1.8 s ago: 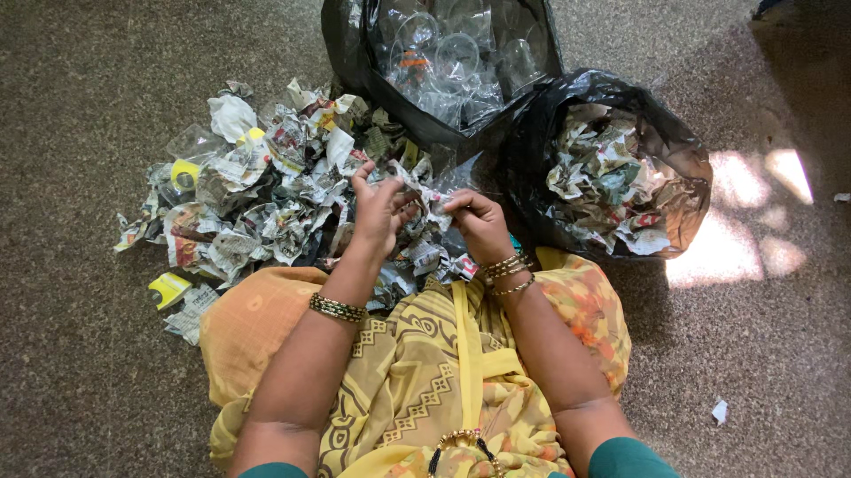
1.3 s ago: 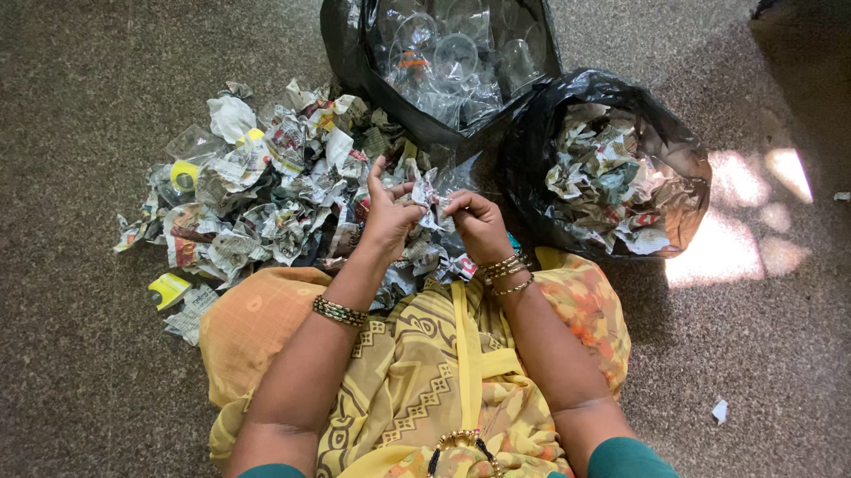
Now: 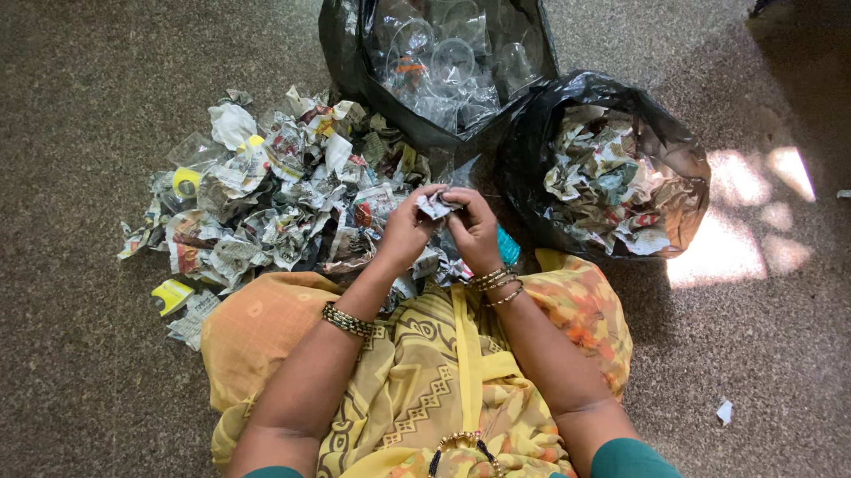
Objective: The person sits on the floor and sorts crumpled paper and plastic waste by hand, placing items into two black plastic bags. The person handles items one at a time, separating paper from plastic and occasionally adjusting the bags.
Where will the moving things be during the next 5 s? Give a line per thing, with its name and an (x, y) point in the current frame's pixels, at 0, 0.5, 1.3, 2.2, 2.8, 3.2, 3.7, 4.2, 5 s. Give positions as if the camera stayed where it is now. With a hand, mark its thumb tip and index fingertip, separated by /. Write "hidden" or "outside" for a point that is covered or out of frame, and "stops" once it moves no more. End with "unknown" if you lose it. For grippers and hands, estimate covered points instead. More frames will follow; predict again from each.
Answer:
grey newspaper scrap: (436, 206) (412, 205) (445, 203) (444, 199) (425, 202) (434, 207) (439, 188) (494, 179) (585, 186)
left hand: (442, 217)/(442, 188) (421, 206)/(424, 200) (439, 209)/(448, 187) (446, 212)/(434, 184) (431, 204)/(421, 184) (443, 206)/(434, 189) (432, 200)/(424, 193) (442, 213)/(437, 193) (536, 232)/(529, 223)
right hand: (450, 217)/(447, 199) (425, 239)/(416, 201) (445, 214)/(447, 205) (454, 208)/(452, 187) (435, 221)/(430, 195) (443, 213)/(441, 199) (449, 200)/(455, 173) (498, 182)/(502, 167) (579, 190)/(592, 186)

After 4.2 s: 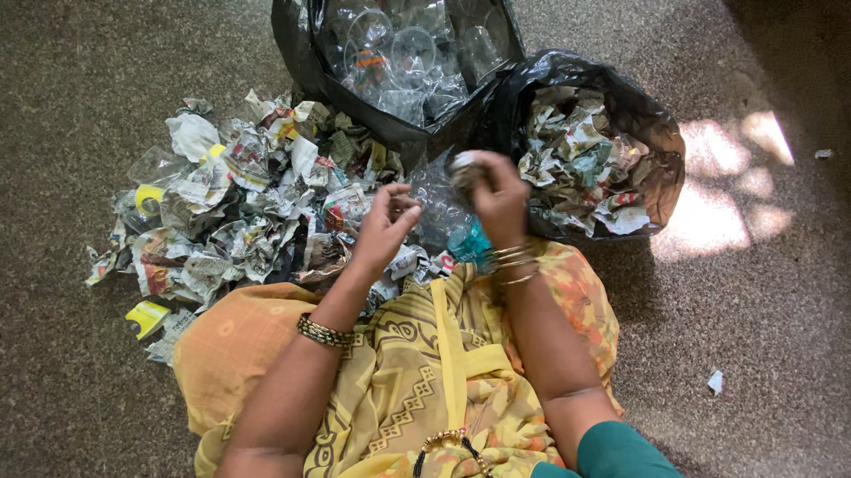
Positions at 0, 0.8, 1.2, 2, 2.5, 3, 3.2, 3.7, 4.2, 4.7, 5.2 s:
grey newspaper scrap: (464, 171) (561, 170) hidden hidden hidden hidden hidden hidden hidden hidden hidden
white and red newspaper scrap: (346, 208) (346, 208) (346, 208) (357, 208) (386, 182) (427, 192) (427, 195) (397, 199) (439, 192) (403, 185) (421, 202)
left hand: (415, 210)/(409, 190) (514, 221)/(507, 212) (514, 213)/(516, 200) (355, 228)/(368, 199) (366, 177)/(365, 170) (403, 185)/(395, 169) (426, 190)/(416, 167) (395, 182)/(397, 171) (443, 209)/(421, 171) (402, 184)/(407, 183) (440, 212)/(404, 169)
right hand: (469, 174)/(472, 158) (556, 174)/(568, 169) (550, 183)/(552, 172) (423, 230)/(416, 212) (418, 223)/(430, 170) (439, 201)/(433, 190) (432, 195)/(426, 184) (398, 237)/(402, 176) (433, 194)/(438, 179) (395, 235)/(418, 164) (423, 206)/(420, 189)

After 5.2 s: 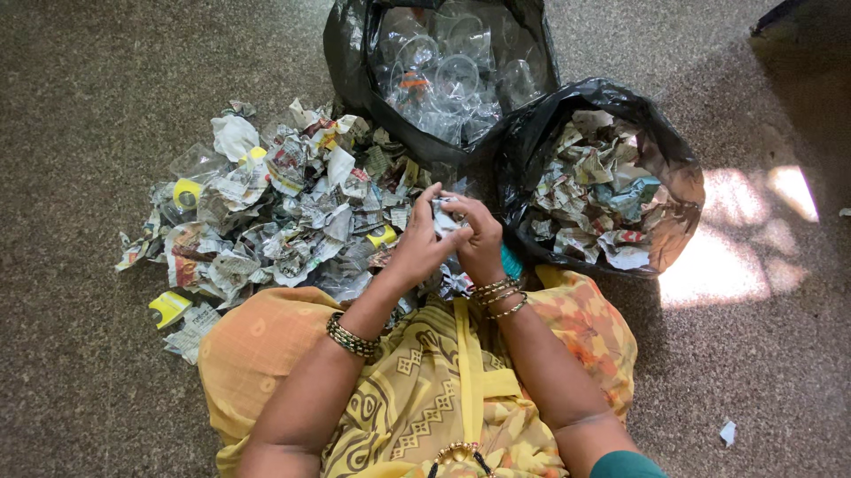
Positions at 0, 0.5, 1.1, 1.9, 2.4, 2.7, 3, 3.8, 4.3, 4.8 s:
white and red newspaper scrap: (447, 216) (429, 206) (424, 199) (444, 197) (437, 202) (441, 207) (455, 210) (433, 208) (443, 206) (597, 161)
left hand: (464, 228)/(432, 183) (435, 208)/(432, 183) (434, 208)/(421, 187) (450, 221)/(435, 180) (428, 212)/(428, 184) (446, 215)/(429, 176) (456, 225)/(440, 186) (441, 209)/(430, 190) (438, 211)/(429, 195) (416, 207)/(406, 189)
right hand: (449, 221)/(447, 204) (434, 232)/(445, 193) (430, 243)/(432, 197) (439, 233)/(457, 182) (427, 238)/(448, 186) (438, 229)/(450, 191) (456, 219)/(468, 186) (437, 234)/(443, 193) (445, 226)/(449, 198) (586, 181)/(601, 160)

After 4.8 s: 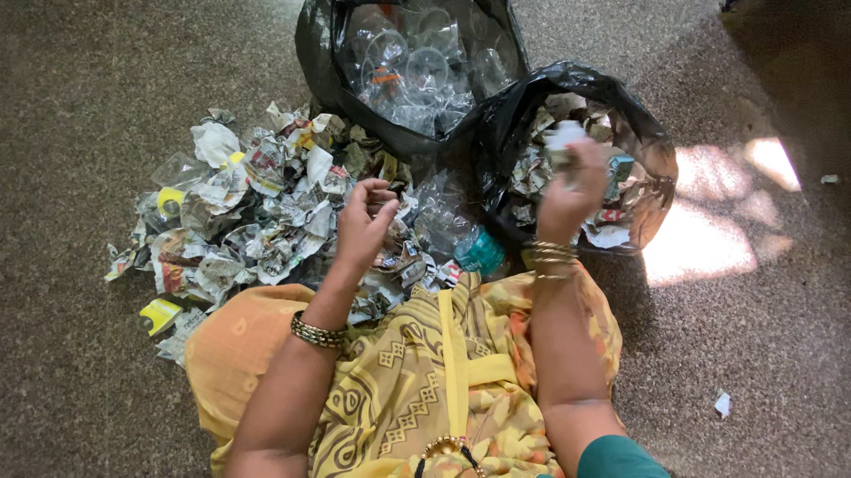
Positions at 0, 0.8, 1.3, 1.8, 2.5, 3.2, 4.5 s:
white and red newspaper scrap: (565, 142) (607, 166) stops
dark printed newspaper scrap: hidden (401, 227) (388, 181) (414, 203) (409, 199) (431, 199) (416, 196)
left hand: (394, 201)/(384, 185) (408, 236)/(401, 232) (382, 186)/(374, 179) (417, 216)/(394, 185) (408, 197)/(407, 186) (440, 216)/(426, 193) (425, 203)/(420, 185)
right hand: (562, 164)/(573, 141) (467, 201)/(475, 168) (408, 244)/(406, 207) (430, 215)/(427, 204) (403, 248)/(414, 193) (430, 214)/(440, 183) (419, 225)/(425, 183)

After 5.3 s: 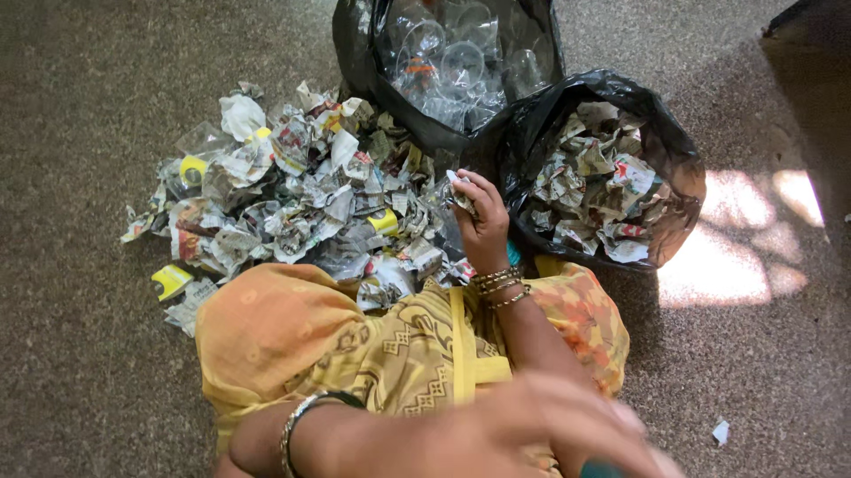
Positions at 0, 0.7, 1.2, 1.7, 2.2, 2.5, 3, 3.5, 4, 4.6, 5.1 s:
dark printed newspaper scrap: (460, 193) (461, 197) (463, 200) (460, 201) (458, 200) (458, 202) (458, 195) (434, 196) (429, 190) (490, 165) hidden
right hand: (454, 205)/(456, 183) (453, 209)/(453, 189) (454, 210)/(455, 190) (451, 212)/(453, 191) (452, 213)/(453, 192) (452, 214)/(453, 193) (447, 213)/(451, 194) (437, 218)/(448, 175) (439, 216)/(437, 188) (490, 184)/(492, 163) (554, 186)/(566, 159)

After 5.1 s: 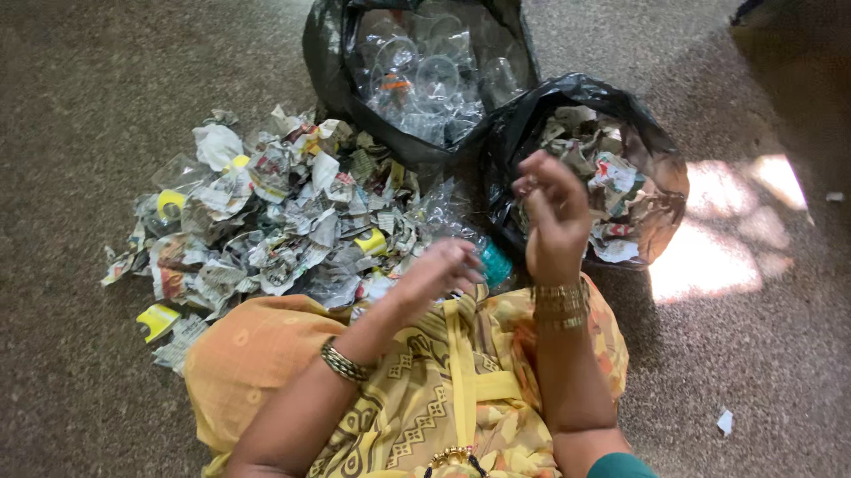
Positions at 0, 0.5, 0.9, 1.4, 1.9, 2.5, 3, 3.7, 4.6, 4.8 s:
small yellow paper cup: (371, 242) (371, 242) (371, 242) (371, 242) (371, 242) (371, 242) hidden hidden (415, 217) (416, 218)
left hand: (460, 251)/(473, 252) (524, 368)/(529, 385) (537, 372)/(541, 392) (535, 373)/(541, 393) (537, 378)/(539, 394) (524, 387)/(519, 388) (375, 233)/(372, 223) (375, 232)/(372, 217) (420, 235)/(418, 199) (414, 221)/(420, 201)
right hand: (533, 197)/(543, 171) outside outside outside outside outside (422, 252)/(412, 243) (426, 242)/(417, 231) stops

